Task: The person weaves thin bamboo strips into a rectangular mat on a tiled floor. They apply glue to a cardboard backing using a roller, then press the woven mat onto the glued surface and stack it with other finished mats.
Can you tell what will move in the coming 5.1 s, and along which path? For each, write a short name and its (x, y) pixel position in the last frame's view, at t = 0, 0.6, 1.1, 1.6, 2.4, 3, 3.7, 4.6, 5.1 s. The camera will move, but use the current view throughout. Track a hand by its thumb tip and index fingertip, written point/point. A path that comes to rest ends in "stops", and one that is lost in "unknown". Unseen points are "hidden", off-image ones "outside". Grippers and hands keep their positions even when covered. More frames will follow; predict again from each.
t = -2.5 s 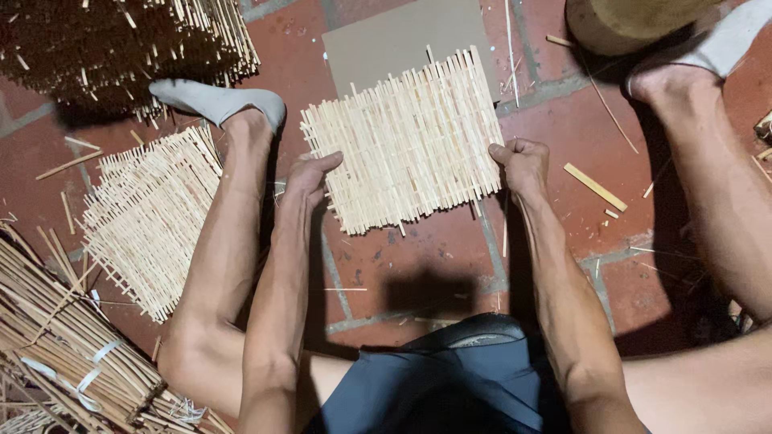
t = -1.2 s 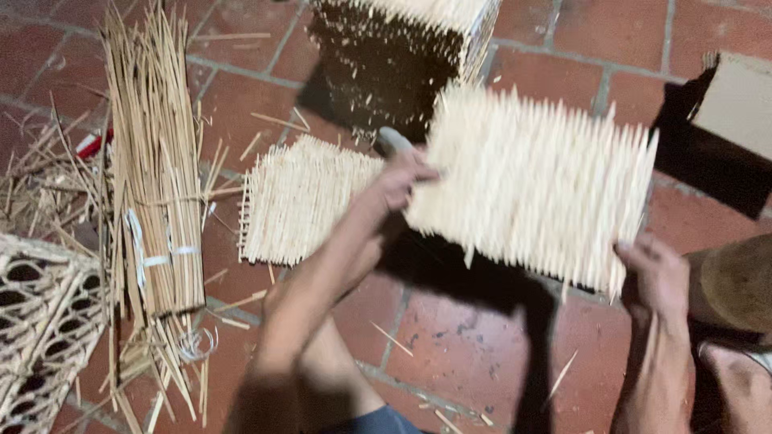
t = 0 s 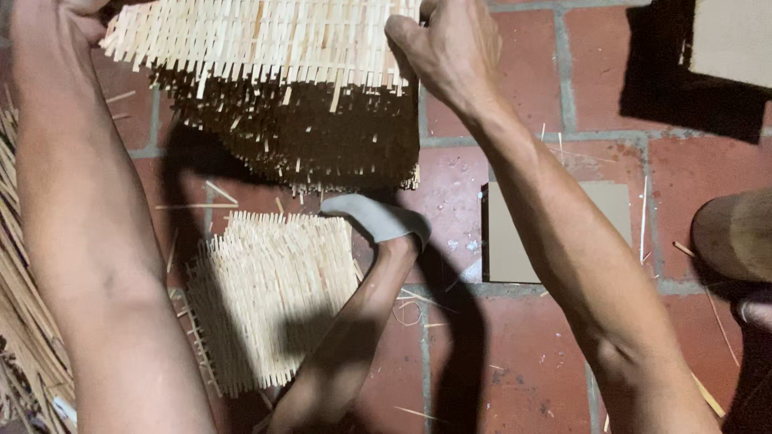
woven bamboo mat: (265, 34) (337, 30) (298, 22) (292, 8) hidden hidden hidden hidden hidden
woven bamboo mat: (283, 299) (283, 299) (283, 299) (283, 299) (283, 299) (283, 299) (270, 293) outside (563, 373)
right hand: (402, 27)/(426, 37) (412, 0)/(415, 8) (412, 13)/(426, 27) (474, 72)/(479, 89) (541, 349)/(546, 319) (546, 343)/(551, 315) (545, 339)/(550, 313) (663, 342)/(591, 316) (621, 360)/(625, 334)

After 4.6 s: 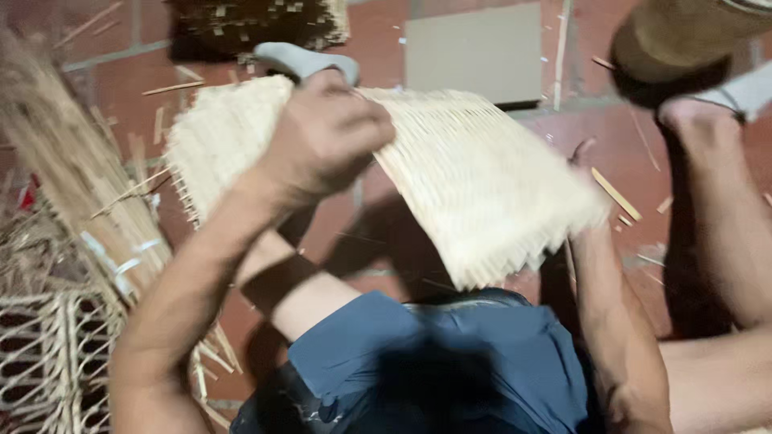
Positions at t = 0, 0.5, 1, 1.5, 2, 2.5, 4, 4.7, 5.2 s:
flat bamboo stick tool: (616, 194) (616, 194) (617, 191) (562, 119) (550, 131) (550, 125) (476, 126) (453, 121) (549, 121)
left hand: (370, 134)/(380, 132) (408, 205)/(424, 191) (519, 234)/(515, 194) (520, 252)/(529, 215) (530, 259)/(539, 219) (532, 258)/(540, 218) (510, 253)/(504, 213) (488, 247)/(481, 235) (522, 246)/(519, 201)
right hand: (571, 148)/(518, 149) (560, 200)/(569, 179) (616, 224)/(621, 220) (559, 134)/(555, 134) (550, 136)/(548, 136) (554, 125)/(549, 132) (481, 137)/(481, 141) (460, 131)/(457, 135) (551, 129)/(547, 135)

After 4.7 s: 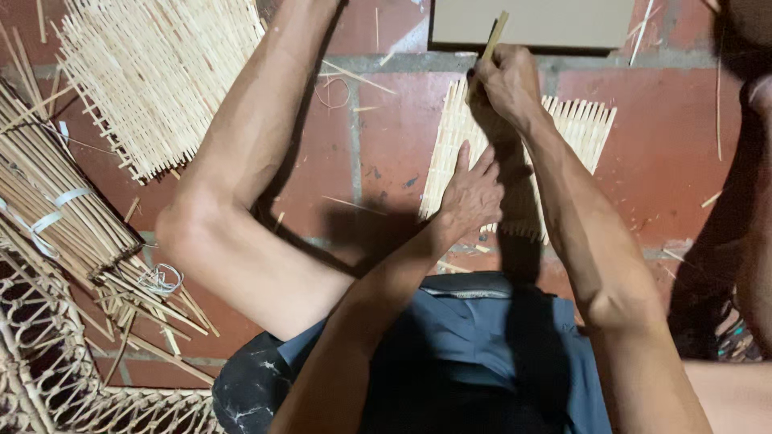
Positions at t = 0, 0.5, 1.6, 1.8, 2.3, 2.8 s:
flat bamboo stick tool: (490, 51) (614, 69) (536, 139) (532, 138) (526, 120) (570, 106)
left hand: (497, 212)/(489, 196) (538, 217)/(544, 163) (512, 179)/(507, 174) (514, 180)/(514, 169) (528, 181)/(518, 160) (529, 185)/(524, 157)
right hand: (489, 59)/(483, 64) (607, 72)/(598, 80) (527, 144)/(539, 136) (533, 135)/(542, 134) (528, 119)/(532, 112) (539, 117)/(540, 103)

